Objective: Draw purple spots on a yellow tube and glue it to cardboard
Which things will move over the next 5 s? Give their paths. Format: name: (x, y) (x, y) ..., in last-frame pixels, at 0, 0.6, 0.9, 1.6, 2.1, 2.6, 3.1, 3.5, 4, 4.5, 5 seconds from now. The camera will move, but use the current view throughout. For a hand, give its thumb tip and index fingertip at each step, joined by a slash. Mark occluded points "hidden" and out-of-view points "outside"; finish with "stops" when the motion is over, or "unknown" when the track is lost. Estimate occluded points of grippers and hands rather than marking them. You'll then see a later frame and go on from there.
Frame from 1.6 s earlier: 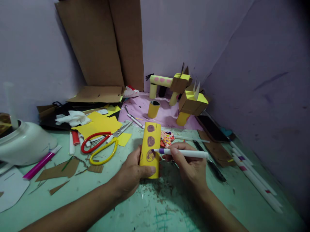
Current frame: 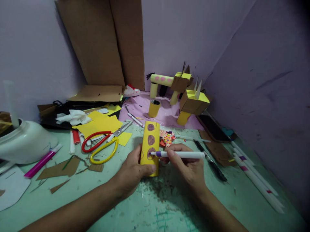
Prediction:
right hand: (166, 151)/(164, 155) (168, 151)/(166, 155) (170, 149)/(168, 154) (171, 148)/(169, 152) (172, 147)/(170, 152) (170, 150)/(168, 155) (172, 149)/(170, 155) (169, 151)/(168, 157) (169, 150)/(167, 155) (168, 151)/(167, 156) (171, 148)/(168, 152)

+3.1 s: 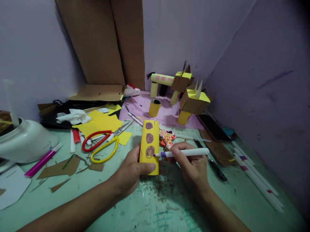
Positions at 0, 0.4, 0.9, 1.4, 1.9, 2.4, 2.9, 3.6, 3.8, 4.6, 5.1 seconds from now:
right hand: (172, 148)/(171, 154) (169, 150)/(168, 156) (169, 149)/(167, 155) (168, 150)/(167, 155) (171, 148)/(169, 152) (167, 151)/(166, 157) (167, 152)/(165, 158) (167, 152)/(167, 159) (167, 152)/(165, 158) (170, 149)/(168, 153) (168, 150)/(166, 153)

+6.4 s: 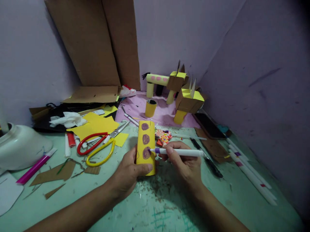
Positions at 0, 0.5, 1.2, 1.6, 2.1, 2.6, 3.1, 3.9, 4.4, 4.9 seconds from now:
right hand: (166, 148)/(164, 152) (167, 148)/(166, 152) (168, 147)/(166, 153) (168, 148)/(167, 153) (167, 149)/(166, 156) (167, 149)/(166, 155) (166, 151)/(165, 157) (162, 154)/(161, 160) (163, 152)/(161, 158) (165, 149)/(163, 152)

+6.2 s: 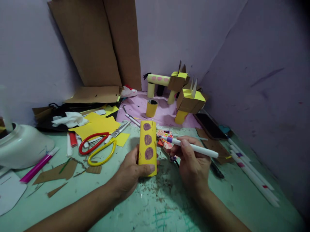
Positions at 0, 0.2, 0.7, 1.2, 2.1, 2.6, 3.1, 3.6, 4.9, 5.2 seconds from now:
yellow tube with purple spots: (148, 149) (147, 147) (148, 147) (157, 151) (151, 155) stops
white marker with purple tip: (189, 146) (187, 144) (173, 143) (174, 138) (203, 149) (182, 154) (174, 154) stops
left hand: (158, 168)/(153, 150) (157, 165)/(152, 148) (158, 166)/(152, 139) (164, 171)/(148, 137) (163, 171)/(158, 161) (162, 169)/(162, 158) (162, 169)/(161, 157) (162, 172)/(161, 158) (163, 171)/(159, 157) (163, 171)/(159, 156)
right hand: (181, 140)/(177, 141) (176, 139)/(174, 134) (159, 149)/(167, 132) (153, 150)/(172, 126) (194, 146)/(187, 143) (168, 151)/(165, 148) (162, 152)/(159, 148) stops

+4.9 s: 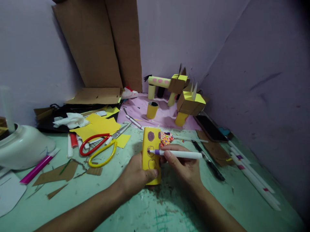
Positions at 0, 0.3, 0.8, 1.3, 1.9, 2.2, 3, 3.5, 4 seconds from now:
white marker with purple tip: (175, 153) (175, 154) (175, 153) (176, 153) (179, 153) (178, 153) (181, 152) stops
right hand: (164, 151)/(161, 150) (163, 152)/(160, 151) (163, 151)/(161, 148) (164, 150)/(162, 148) (167, 149)/(164, 147) (166, 150)/(163, 148) (170, 148)/(166, 148) stops

